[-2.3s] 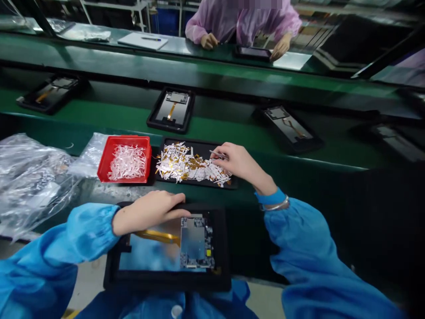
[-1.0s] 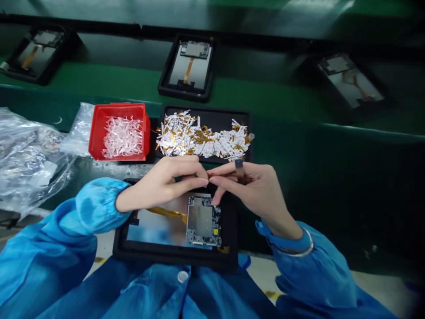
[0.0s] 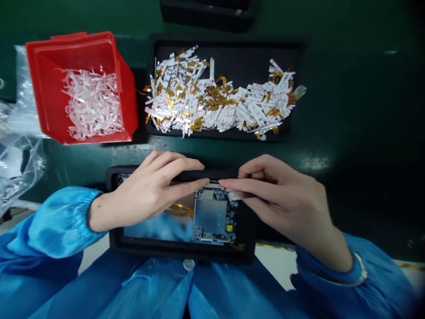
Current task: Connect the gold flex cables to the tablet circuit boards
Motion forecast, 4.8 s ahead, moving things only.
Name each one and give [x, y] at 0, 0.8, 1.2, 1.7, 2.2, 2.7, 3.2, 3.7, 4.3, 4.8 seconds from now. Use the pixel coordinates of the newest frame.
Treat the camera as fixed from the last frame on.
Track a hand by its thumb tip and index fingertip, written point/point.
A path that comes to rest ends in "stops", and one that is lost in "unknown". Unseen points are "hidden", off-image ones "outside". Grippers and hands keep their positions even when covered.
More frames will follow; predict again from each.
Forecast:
metal tweezers: [239, 194] [324, 190] [289, 169] [287, 166] [289, 165] [290, 165] [293, 166] [278, 232] [263, 295] [249, 292]
white strip with gold flex cable: [212, 184] [223, 188] [227, 192] [225, 189] [224, 188] [223, 188] [223, 189] [223, 191] stops
left hand: [188, 190]/[208, 181] [218, 195]/[220, 185] [216, 199]/[228, 186] [211, 209]/[220, 199] [204, 212]/[222, 200] [204, 210]/[220, 199] [209, 203]/[226, 195] [203, 202]/[226, 199] [228, 194]/[220, 176] [239, 245]/[228, 216]
right hand: [237, 183]/[222, 186] [337, 158]/[291, 183] [250, 179]/[275, 169] [252, 172]/[277, 167] [253, 174]/[279, 165] [252, 174]/[276, 164] [252, 175]/[277, 168] [291, 284]/[270, 273] [235, 257]/[241, 268] [235, 262]/[233, 260]

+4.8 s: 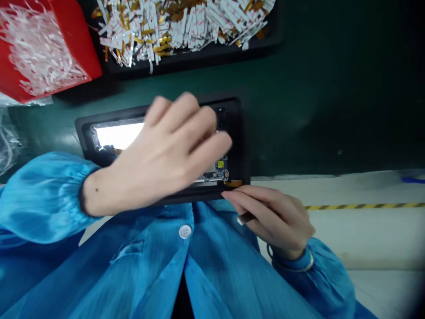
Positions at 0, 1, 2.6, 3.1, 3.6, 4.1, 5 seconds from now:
open tablet in black tray: [166, 153] [166, 153] [166, 153] [166, 153] [156, 173] [193, 67] hidden
metal tweezers: [246, 218] [242, 216] [226, 199] [268, 170] outside hidden hidden
left hand: [219, 152]/[209, 139] [191, 158]/[186, 157] [195, 178]/[211, 177] [200, 185]/[209, 180] [82, 123]/[105, 128] unknown
right hand: [230, 198]/[226, 193] [222, 190]/[218, 191] [221, 183]/[217, 184] [237, 181]/[256, 163] unknown

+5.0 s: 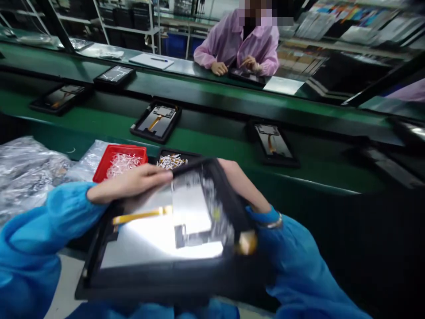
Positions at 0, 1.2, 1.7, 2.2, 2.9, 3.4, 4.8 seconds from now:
open tablet in black tray: [174, 232] [164, 243] stops
metal tweezers: hidden [204, 172] [212, 214] [209, 231] [212, 219] [228, 208] [220, 206]
white strip with gold flex cable: hidden [187, 179] [184, 225] [189, 224] [188, 224] [194, 223] [195, 224]
left hand: [177, 178]/[170, 189] [186, 183]/[180, 183] [185, 223]/[179, 226] unknown
right hand: [200, 166]/[205, 170] [182, 186]/[190, 186] [179, 223]/[178, 221] [204, 221]/[193, 224] [197, 221]/[192, 223] [220, 211]/[209, 213] [208, 211]/[219, 205]

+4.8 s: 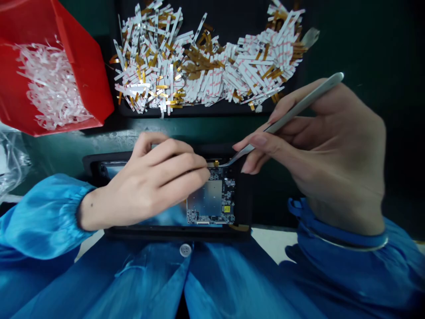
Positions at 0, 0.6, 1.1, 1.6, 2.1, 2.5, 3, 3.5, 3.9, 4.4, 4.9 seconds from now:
metal tweezers: [282, 121] [285, 125] [332, 227] [273, 251] [278, 257] [277, 256] [275, 259] [254, 270] [246, 263] [235, 263] [235, 264]
left hand: [198, 185]/[208, 174] [193, 180]/[217, 170] [189, 183]/[216, 177] [191, 173]/[199, 161] [201, 171]/[209, 152] [225, 225]/[229, 207] [225, 223]/[227, 213] [212, 216]/[214, 215] [205, 215]/[207, 215] [203, 213]/[205, 212] [201, 212]/[208, 210]
right hand: [242, 138]/[276, 120] [238, 145]/[273, 128] [315, 210]/[296, 227] [242, 234]/[251, 239] [246, 235]/[255, 241] [244, 232]/[254, 235] [243, 235]/[254, 240] [234, 240]/[231, 245] [230, 235]/[228, 240] [229, 234]/[228, 238] [227, 231]/[225, 235]

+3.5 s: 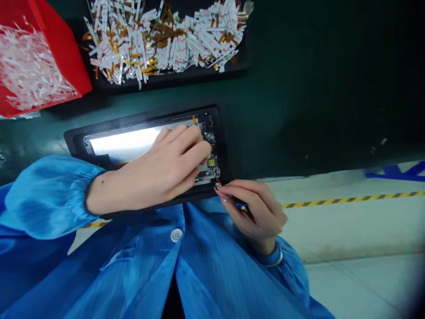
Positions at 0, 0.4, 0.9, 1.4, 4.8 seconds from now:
metal tweezers: [242, 206] [234, 203] [225, 206] [225, 206] hidden
left hand: [197, 165]/[199, 166] [191, 166]/[193, 167] stops
right hand: [222, 190]/[219, 191] [217, 188]/[215, 188] [216, 186]/[215, 186] [214, 183]/[213, 185] outside/[210, 17]

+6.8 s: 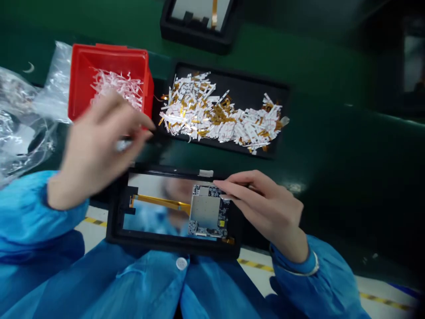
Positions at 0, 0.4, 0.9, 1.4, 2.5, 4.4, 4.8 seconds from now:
metal tweezers: [244, 189] [231, 188] [228, 190] [307, 179] [265, 167] hidden [252, 281]
white strip with gold flex cable: [207, 183] [201, 181] [206, 181] [215, 186] stops
left hand: [146, 134]/[142, 138] [188, 181]/[193, 177] [196, 181]/[196, 180] [208, 186]/[224, 180] [218, 189]/[211, 184] [201, 200]/[220, 191] [201, 198]/[220, 194]
right hand: [229, 188]/[214, 186] [216, 181]/[213, 180] [221, 188]/[211, 183] [294, 171]/[267, 189] [240, 170]/[259, 166] unknown

